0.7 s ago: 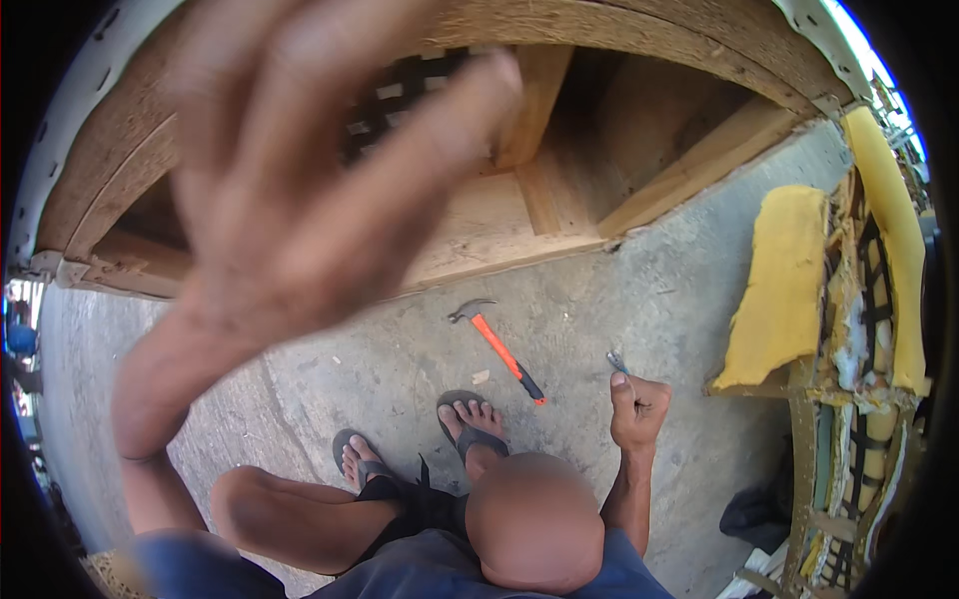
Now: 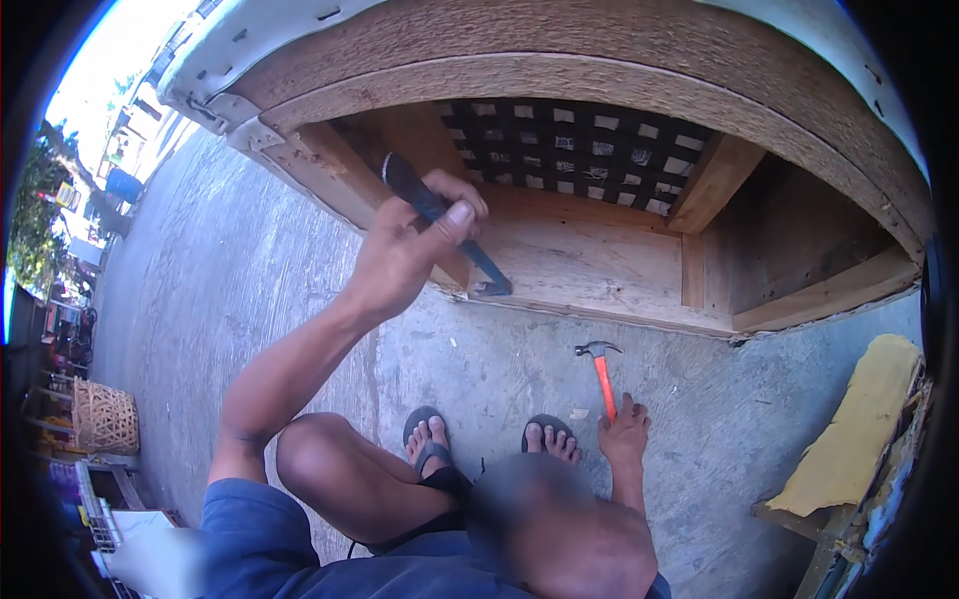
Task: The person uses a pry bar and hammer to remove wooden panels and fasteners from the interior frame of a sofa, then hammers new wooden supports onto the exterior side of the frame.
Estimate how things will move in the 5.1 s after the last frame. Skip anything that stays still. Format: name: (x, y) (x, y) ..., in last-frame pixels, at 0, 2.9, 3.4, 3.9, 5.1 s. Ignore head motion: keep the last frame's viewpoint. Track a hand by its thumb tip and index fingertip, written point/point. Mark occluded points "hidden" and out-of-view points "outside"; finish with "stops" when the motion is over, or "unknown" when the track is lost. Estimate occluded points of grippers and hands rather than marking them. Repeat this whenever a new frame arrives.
blue pry bar: (450, 228) (642, 346) (622, 366) (582, 417) (404, 239)
white sofa with wooden frame: (569, 157) hidden hidden hidden (569, 60)
right hand: (605, 421)/(625, 395) (677, 419)/(690, 384) (622, 443)/(638, 416) (626, 470)/(632, 452) (610, 435)/(631, 405)

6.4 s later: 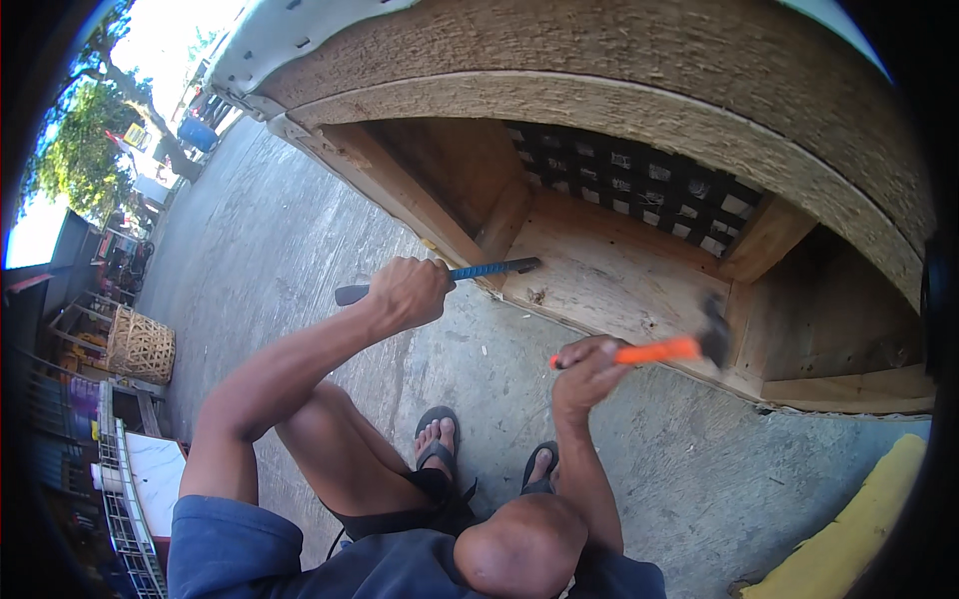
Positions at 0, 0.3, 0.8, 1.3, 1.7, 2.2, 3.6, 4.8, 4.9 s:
orange-handled claw hammer: (647, 352) (675, 325) (552, 328) (685, 329) (629, 330) (617, 309) (622, 325) stops
blue pry bar: (453, 276) (444, 277) (455, 273) (446, 277) (471, 267) (448, 276) (455, 296) (499, 351) (503, 346)
left hand: (445, 284)/(427, 283) (429, 289)/(422, 290) (436, 278)/(429, 282) (433, 290)/(423, 294) (445, 283)/(438, 285) (437, 285)/(430, 285) (720, 65)/outside (797, 234)/(798, 151) (802, 269)/(816, 201)
right hand: (596, 343)/(589, 341) (600, 326)/(590, 330) (565, 329)/(564, 337) (622, 327)/(599, 336) (578, 330)/(574, 344) (585, 319)/(569, 334) (366, 340)/(389, 343) (462, 430)/(494, 419) (491, 444)/(510, 433)

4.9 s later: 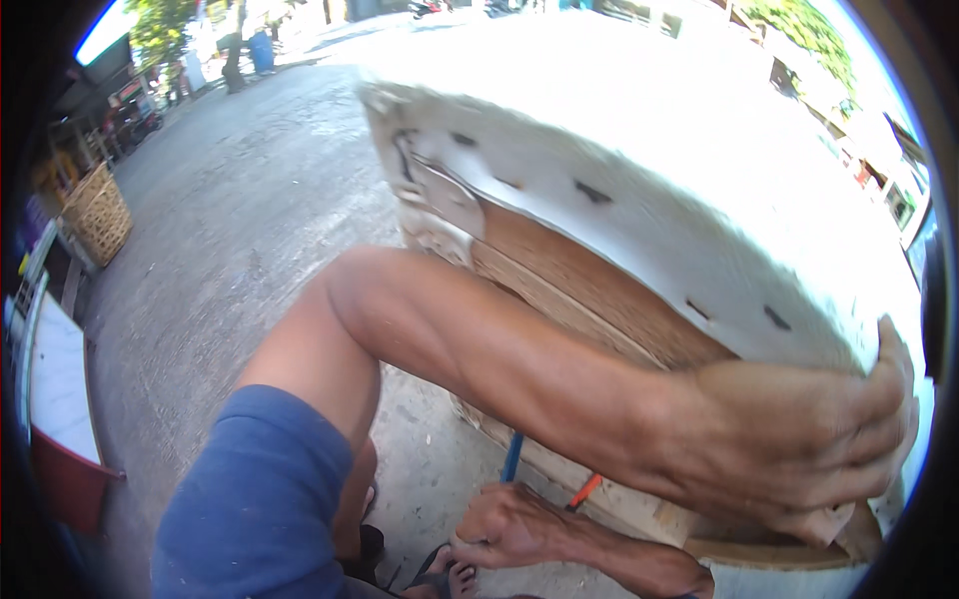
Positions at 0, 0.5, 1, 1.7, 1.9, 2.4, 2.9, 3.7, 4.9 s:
blue pry bar: (511, 464) (530, 456) (528, 478) (519, 446) hidden hidden hidden (541, 421) (522, 404)
left hand: (801, 495)/(829, 460) (750, 468)/(775, 447) (737, 504)/(762, 488) (595, 397)/(606, 375) (599, 431)/(617, 412) (603, 446)/(631, 433) (536, 404)/(565, 391) (547, 371)/(537, 366) (547, 417)/(528, 414)
right hand: (465, 548)/(487, 544) (498, 483)/(515, 474) (495, 516)/(519, 507) (529, 504)/(552, 480) (553, 510)/(574, 492) (601, 486)/(624, 465) (664, 474)/(690, 462) (546, 453)/(564, 455) (610, 475)/(630, 473)

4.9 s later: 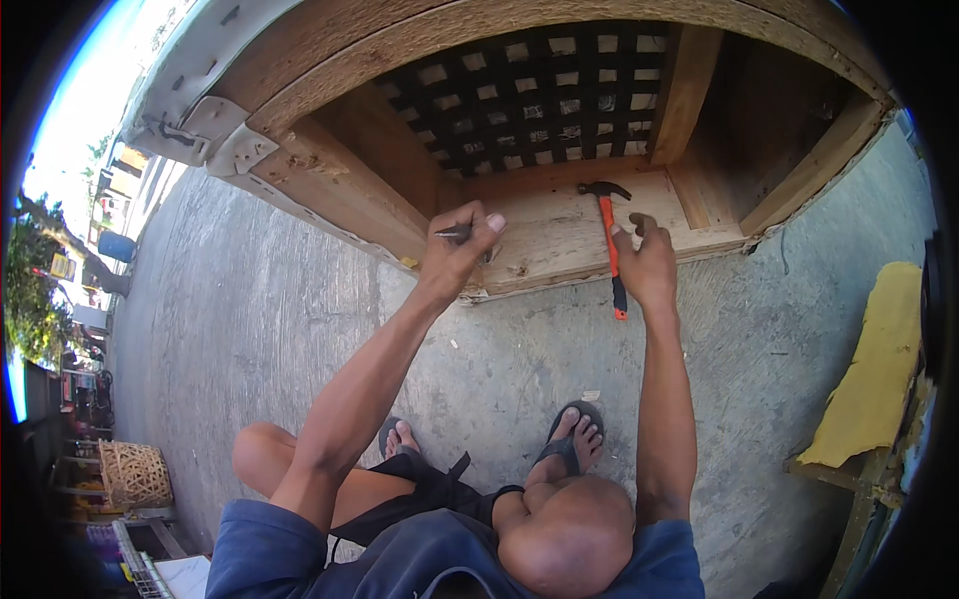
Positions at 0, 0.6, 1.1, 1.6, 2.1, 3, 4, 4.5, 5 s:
orange-handled claw hammer: (611, 247) (600, 279) (593, 287) (540, 283) (595, 210) (578, 230) stops
blue pry bar: (465, 234) (456, 249) (449, 280) (444, 276) (440, 280) hidden hidden (462, 148) hidden
left hand: (492, 223)/(481, 238) (462, 233)/(443, 264) (453, 277)/(442, 303) (445, 270)/(437, 298) (446, 268)/(436, 297) (494, 289)/(486, 277) outside (473, 71)/(480, 45) (505, 77)/(506, 58)
right hand: (609, 229)/(628, 215) (587, 293)/(589, 297) (580, 301)/(576, 314) (552, 289)/(566, 290) (581, 215)/(578, 219) (388, 315)/(393, 259) (468, 58)/(497, 60) (456, 39)/(491, 42) (506, 36)/(537, 51)

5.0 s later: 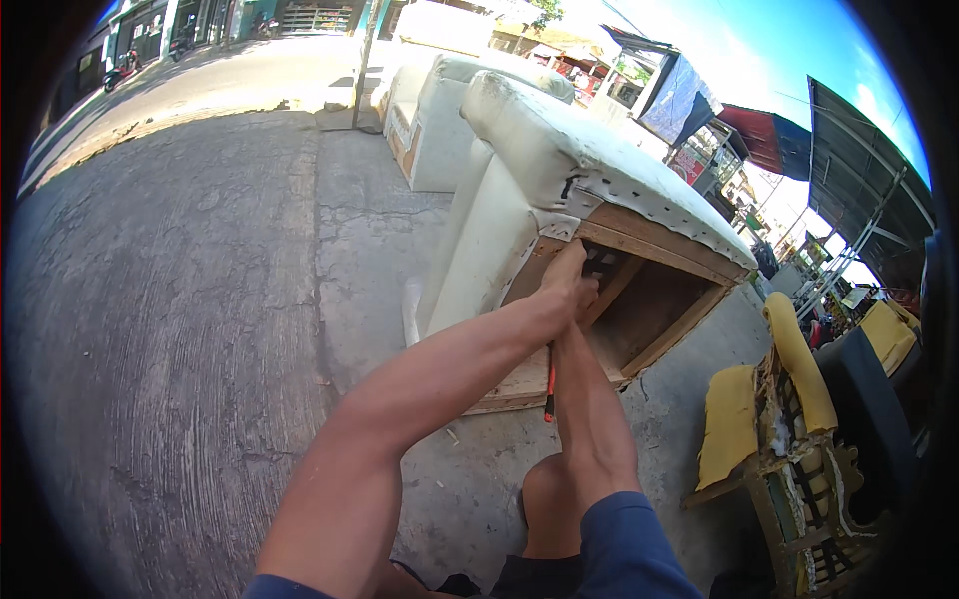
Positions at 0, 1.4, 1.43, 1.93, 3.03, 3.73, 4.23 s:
orange-handled claw hammer: (551, 389) (551, 389) (551, 389) (551, 389) (551, 389) (525, 389) (587, 409)
blue pry bar: hidden (529, 383) (525, 385) (533, 454) (531, 434) (579, 490) (577, 453)
left hand: (573, 288)/(574, 275) (506, 328)/(491, 337) (506, 323)/(490, 334) (513, 303)/(498, 312) (503, 303)/(488, 311) (538, 424)/(515, 426) (585, 441)/(572, 449)
right hand: (565, 254)/(566, 266) (544, 406)/(557, 392) (544, 405)/(557, 393) (538, 482)/(536, 507) (538, 468)/(538, 490) (574, 509)/(568, 525) (572, 462)/(558, 465)

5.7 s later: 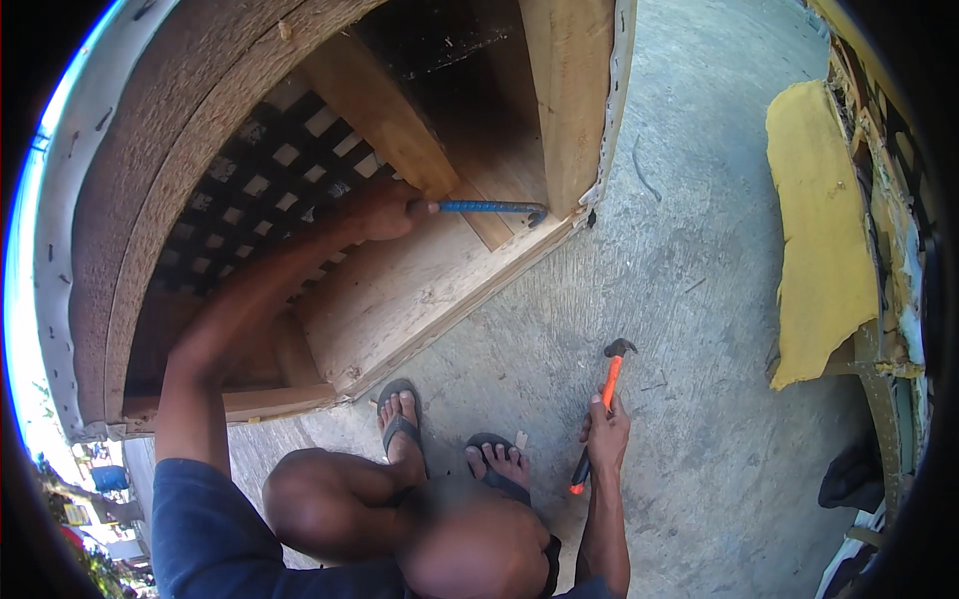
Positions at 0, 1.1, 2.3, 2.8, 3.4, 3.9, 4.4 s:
orange-handled claw hammer: (604, 404) (662, 338) (636, 305) (545, 291) (533, 294) (509, 361) (580, 370)
blue pry bar: (462, 207) (479, 189) (463, 191) (472, 186) (476, 190) (454, 260) (459, 216)
left hand: (435, 204)/(425, 204) (445, 185)/(423, 183) (440, 179)/(420, 169) (449, 185)/(425, 176) (456, 185)/(439, 180) (428, 275)/(407, 266) (430, 230)/(397, 247)
right hand: (595, 398)/(597, 388) (650, 329)/(636, 310) (598, 304)/(573, 320) (595, 299)/(566, 306) (568, 297)/(549, 310) (498, 369)/(488, 381) (558, 375)/(558, 382)

